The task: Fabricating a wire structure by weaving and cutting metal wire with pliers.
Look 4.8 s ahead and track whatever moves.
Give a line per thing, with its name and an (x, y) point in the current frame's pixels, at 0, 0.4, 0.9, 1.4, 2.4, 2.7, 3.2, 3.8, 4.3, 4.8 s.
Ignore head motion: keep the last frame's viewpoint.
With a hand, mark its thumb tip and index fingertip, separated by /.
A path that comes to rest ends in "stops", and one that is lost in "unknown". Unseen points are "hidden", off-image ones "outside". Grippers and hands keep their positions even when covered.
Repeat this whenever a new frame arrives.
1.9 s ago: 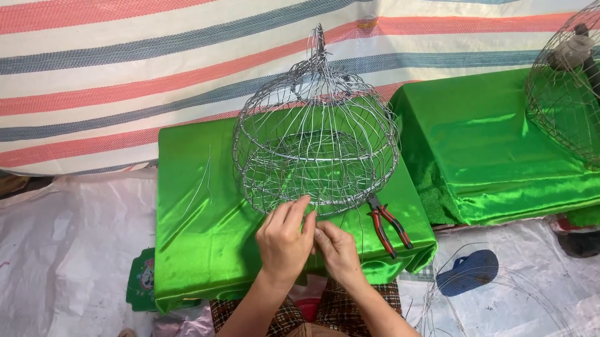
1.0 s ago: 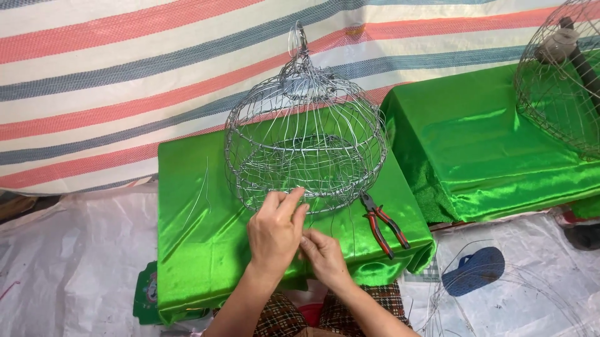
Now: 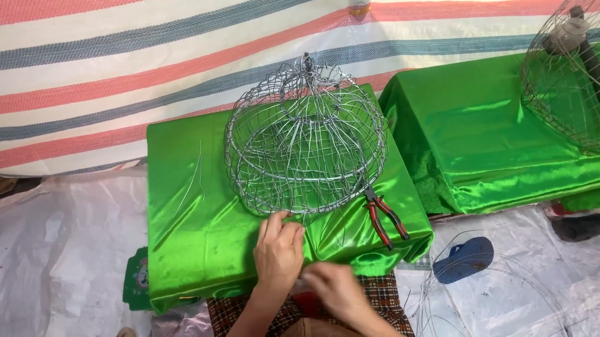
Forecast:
thin silver weaving wire strand: hidden hidden hidden (294, 232) (313, 240) (314, 247) (316, 246) (311, 251) (308, 250) (303, 251)
left hand: (298, 229)/(298, 227) (300, 224)/(297, 225) (297, 219)/(296, 217) (292, 216)/(295, 206) (307, 209)/(306, 198) (303, 208)/(304, 196) (304, 204)/(300, 197) (300, 211)/(302, 207) (315, 211)/(305, 203) (315, 215)/(310, 208)
right hand: (307, 279)/(302, 278) (372, 220)/(383, 212) (305, 249)/(304, 228) (297, 248)/(291, 254) (316, 252)/(311, 259) (315, 248)/(309, 254) (315, 249)/(310, 255) (309, 254)/(305, 262) (305, 255)/(300, 263) (367, 220)/(370, 212)

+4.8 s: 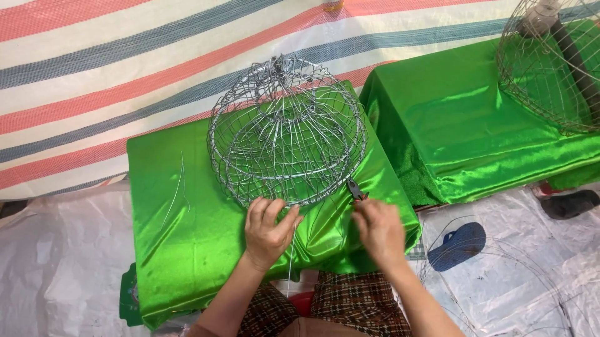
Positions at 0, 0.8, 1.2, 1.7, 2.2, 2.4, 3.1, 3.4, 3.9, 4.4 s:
red and black pliers: (359, 197) (372, 208) (370, 240) (329, 228) (328, 228) (325, 229) (323, 231) (320, 236) (320, 248) (327, 242)
thin silver weaving wire strand: (292, 251) (268, 242) (272, 235) (278, 230) (281, 223) (278, 215) (299, 254) (301, 254) (271, 235) (275, 239)
left hand: (301, 213)/(295, 208) (292, 215)/(292, 211) (293, 214)/(294, 207) (294, 214)/(297, 206) (296, 210)/(300, 205) (293, 208)/(296, 205) (309, 233)/(309, 226) (306, 227)/(305, 221) (291, 221)/(293, 218) (294, 222)/(295, 223)
right hand: (354, 214)/(356, 206) (379, 220)/(379, 218) (373, 276)/(355, 236) (353, 237)/(349, 232) (351, 245)/(351, 237) (353, 254)/(351, 243) (327, 249)/(333, 256) (323, 256)/(333, 258) (310, 291)/(313, 276) (316, 287)/(315, 273)

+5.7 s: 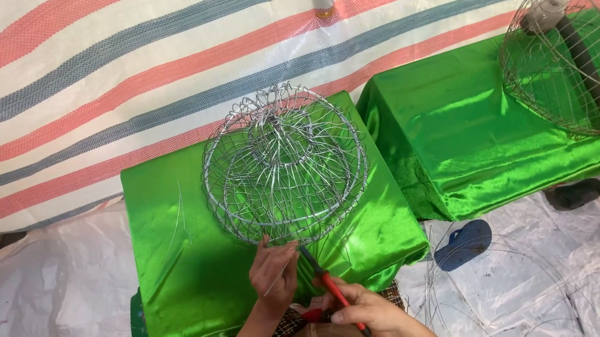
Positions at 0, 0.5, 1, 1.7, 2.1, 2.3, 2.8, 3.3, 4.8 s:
red and black pliers: (326, 279) (326, 279) (330, 277) (330, 278) (333, 277) (334, 277) (334, 275) (337, 273) (335, 278)
thin silver weaving wire strand: (280, 271) (278, 271) (277, 276) (289, 263) (298, 249) (296, 248) (287, 247) (290, 254) (287, 264)
left hand: (297, 252)/(296, 253) (297, 255)/(298, 256) (298, 257)/(298, 258) (301, 249)/(300, 249) (300, 240)/(298, 232) (299, 241)/(298, 240) (303, 242)/(302, 240) (304, 248)/(305, 244) (307, 252)/(306, 247)
right hand: (337, 321)/(329, 315) (337, 321)/(323, 314) (341, 314)/(327, 304) (337, 321)/(331, 315) (340, 317)/(332, 314) (342, 318)/(335, 314) (344, 314)/(334, 307) (346, 306)/(328, 291) (342, 318)/(330, 316)

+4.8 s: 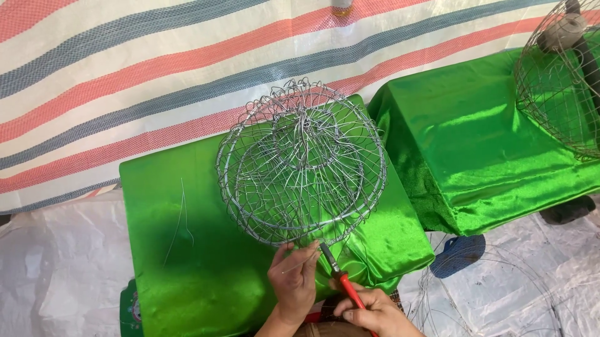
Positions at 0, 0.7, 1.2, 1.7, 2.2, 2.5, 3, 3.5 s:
silver dome-shaped wire cage: (301, 165) (302, 161) (304, 159) (309, 158) (313, 157) (310, 156) (304, 156) (304, 153)
red and black pliers: (343, 279) (344, 270) (334, 262) (335, 262) (337, 261) (334, 259) (328, 251) (328, 250)
thin silver weaving wire strand: (299, 263) (307, 247) (314, 271) (311, 255) (302, 263) (301, 240) (289, 249) (290, 244)
left hand: (319, 252)/(319, 247) (317, 241)/(315, 237) (318, 240)/(319, 239) (317, 240)/(319, 240) (315, 237)/(316, 238) (312, 227)/(311, 229) (306, 233)/(299, 236) (307, 231)/(300, 234)
right hand: (349, 319)/(337, 317) (345, 309)/(349, 294) (334, 284)/(336, 268) (335, 283)/(339, 266) (338, 283)/(338, 270) (335, 275)/(338, 263) (329, 263)/(336, 254) (331, 265)/(337, 256)

